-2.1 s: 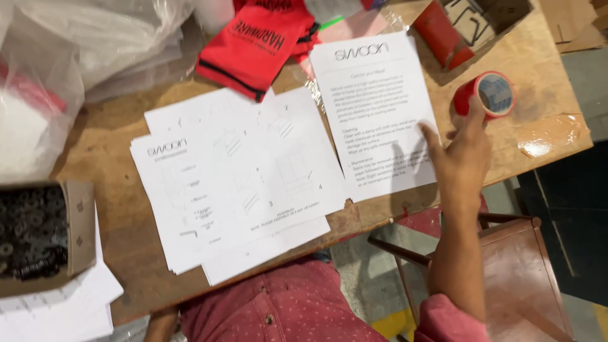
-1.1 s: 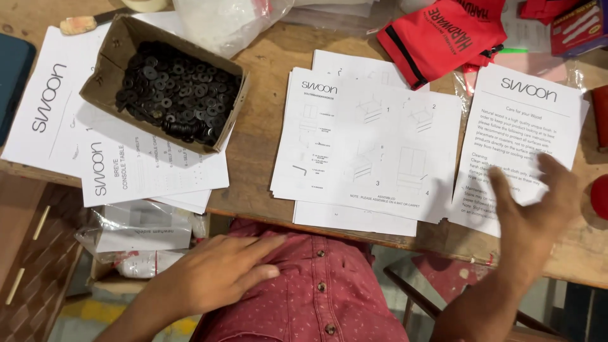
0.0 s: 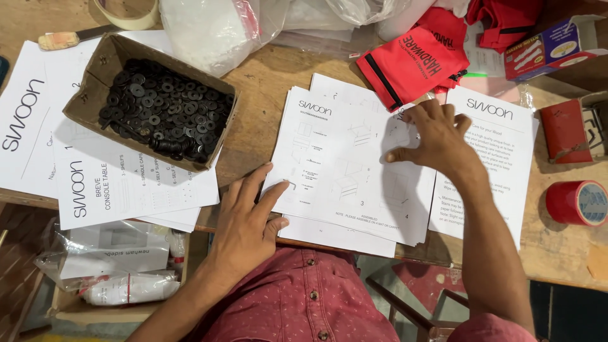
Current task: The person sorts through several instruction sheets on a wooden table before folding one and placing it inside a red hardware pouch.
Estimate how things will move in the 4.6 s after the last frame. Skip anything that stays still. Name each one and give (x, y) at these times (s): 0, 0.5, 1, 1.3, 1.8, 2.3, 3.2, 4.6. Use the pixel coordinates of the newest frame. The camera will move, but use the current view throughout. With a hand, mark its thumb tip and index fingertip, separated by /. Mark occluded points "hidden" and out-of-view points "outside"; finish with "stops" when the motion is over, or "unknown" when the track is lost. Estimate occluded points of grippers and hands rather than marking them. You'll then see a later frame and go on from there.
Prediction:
assembly sheet with four diagrams: (350, 163) (351, 168) (351, 168) (385, 131) (372, 172) (357, 172) (354, 168) (351, 174)
left hand: (285, 222)/(284, 186) (286, 225)/(284, 182) (286, 226)/(283, 182) (284, 215)/(267, 169) (288, 215)/(282, 185) (300, 230)/(292, 195) stops
right hand: (387, 166)/(409, 124) (382, 165)/(396, 117) (388, 166)/(402, 122) (441, 145)/(453, 120) (404, 212)/(426, 192) (383, 223)/(400, 211) (383, 207)/(402, 188) (352, 254)/(374, 209)

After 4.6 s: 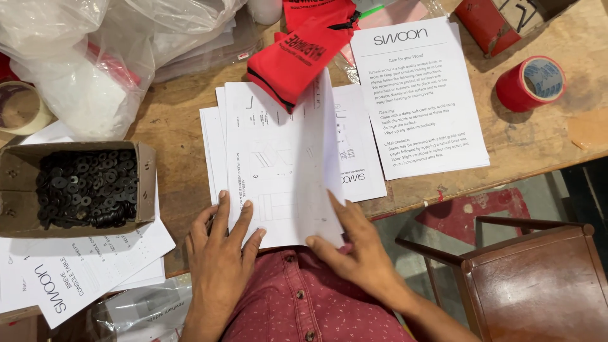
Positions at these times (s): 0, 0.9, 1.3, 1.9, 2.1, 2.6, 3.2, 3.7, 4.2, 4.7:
assembly sheet with four diagrams: (290, 166) (300, 165) (379, 112) (341, 142) (338, 137) (314, 156) (297, 163) (297, 167) (259, 156) (313, 47)
stack of assembly instruction sheets: (290, 157) (290, 157) (290, 157) (290, 157) (290, 157) (290, 157) (286, 157) (304, 153) (249, 166) (229, 79)
left hand: (262, 234)/(248, 208) (255, 216)/(240, 188) (233, 148)/(218, 119) (206, 140)/(183, 117) (211, 160)/(190, 137) (271, 220)/(247, 182) (215, 191)/(192, 174) (247, 192)/(243, 165) (205, 216)/(200, 183) (250, 161)/(240, 132)
right hand: (313, 240)/(324, 189) (347, 209)/(346, 187) (408, 186)/(413, 160) (401, 141)/(392, 126) (394, 156)/(391, 139) (365, 199)/(375, 172) (330, 211)/(358, 169) (329, 210)/(364, 171) (365, 196)/(381, 159) (496, 166)/(497, 137)

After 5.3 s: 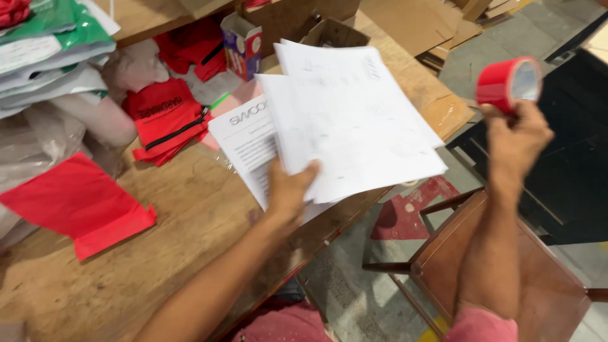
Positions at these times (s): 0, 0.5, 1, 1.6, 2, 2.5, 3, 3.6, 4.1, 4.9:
red tape roll: (508, 85) (404, 97) (366, 109) (366, 109) (366, 109) hidden hidden hidden hidden hidden
assembly sheet with four diagrams: (356, 128) (404, 109) (369, 117) (369, 117) (369, 117) hidden hidden hidden hidden hidden
stack of assembly instruction sheets: (347, 133) (396, 114) (362, 121) (362, 121) (362, 121) hidden hidden hidden hidden hidden
red hardware pouch: (81, 204) (81, 204) (81, 204) (117, 169) (116, 130) (128, 154) stops
left hand: (319, 166)/(312, 150) (385, 143)/(362, 131) (234, 288)/(241, 274) outside outside outside outside outside outside outside
right hand: (480, 110)/(491, 103) (402, 117)/(409, 112) (272, 190)/(273, 158) (134, 169)/(134, 162) (108, 141)/(104, 123) outside outside outside outside outside

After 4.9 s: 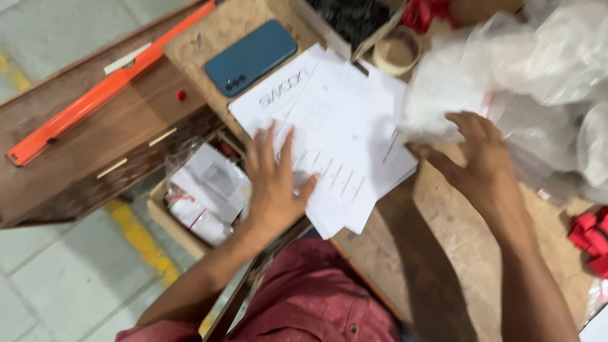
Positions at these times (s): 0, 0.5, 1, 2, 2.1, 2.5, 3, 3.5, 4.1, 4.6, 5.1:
Breve console table instruction sheet: (328, 147) (340, 141) (408, 214) (469, 252) (468, 251) (477, 256) (473, 250) (461, 253) (465, 250) stops
Breve console table instruction sheet: hidden (401, 160) (463, 222) hidden hidden hidden hidden hidden hidden hidden hidden
stack of wood care sheets: hidden hidden (298, 107) (298, 107) (298, 107) (328, 117) (327, 109) (305, 102) (479, 208) outside outside
left hand: (314, 178)/(293, 133) (282, 162)/(279, 152) (358, 271)/(331, 184) (345, 216)/(332, 161) (326, 190)/(280, 139) (324, 198)/(304, 189) (334, 208)/(332, 215) (310, 162)/(308, 146) (471, 317)/(477, 278) outside outside
right hand: (422, 155)/(446, 117) (368, 250)/(385, 214) (428, 255)/(455, 248) (497, 338)/(498, 315) (495, 340)/(499, 317) (503, 331)/(504, 319) (494, 333)/(496, 309) (485, 321)/(494, 307) outside outside outside

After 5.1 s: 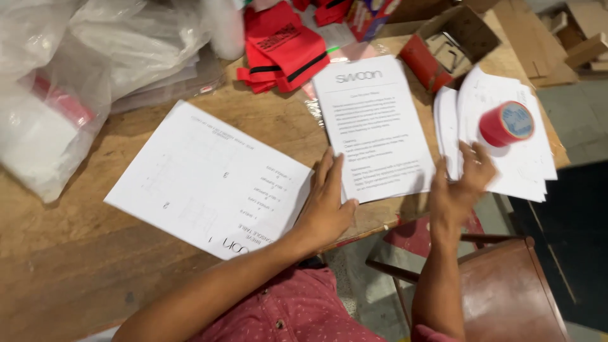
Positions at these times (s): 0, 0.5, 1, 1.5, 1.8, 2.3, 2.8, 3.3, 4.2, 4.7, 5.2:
left hand: (353, 201)/(338, 157) (128, 278)/(123, 263) (112, 266)/(112, 251) (190, 273)/(190, 256) (208, 282)/(210, 264) (212, 269)/(211, 255) (209, 261)/(201, 246) (217, 270)/(212, 259) (215, 273)/(213, 266) (196, 260)/(195, 261) (200, 263)/(206, 255)
right hand: (442, 162)/(456, 145) (338, 302)/(309, 264) (269, 294)/(237, 295) (286, 257)/(257, 222) (278, 263)/(253, 252) (253, 245)/(246, 233) (266, 244)/(255, 233) (259, 247)/(259, 238) (258, 244)/(254, 241) (264, 235)/(260, 233) (276, 227)/(266, 221)

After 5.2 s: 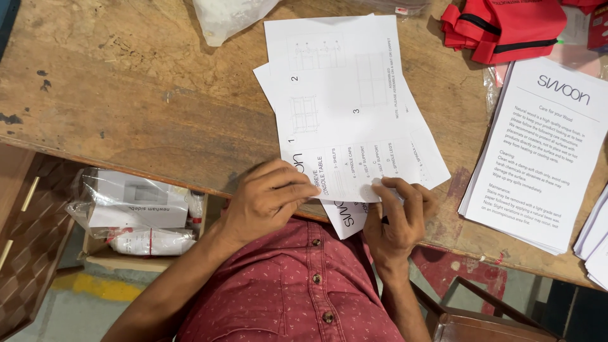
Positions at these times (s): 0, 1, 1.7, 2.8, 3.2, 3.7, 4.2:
Breve console table instruction sheet: (337, 109) (334, 107) (335, 104) (360, 129) (348, 114) (347, 115) (357, 120)
single wood care sheet: (540, 155) (540, 154) (538, 142) (443, 150) (433, 145) (429, 142) (443, 156)
left hand: (302, 194)/(315, 192) (302, 194)/(315, 190) (306, 197)/(315, 192) (375, 235)/(394, 214) (373, 210)/(380, 201) (375, 210)/(376, 204) (374, 228)/(386, 207)
right hand: (379, 197)/(378, 188) (497, 225)/(505, 219) (511, 206)/(520, 202) (389, 237)/(393, 240) (485, 240)/(528, 227) (444, 218)/(462, 197) (443, 226)/(450, 207)

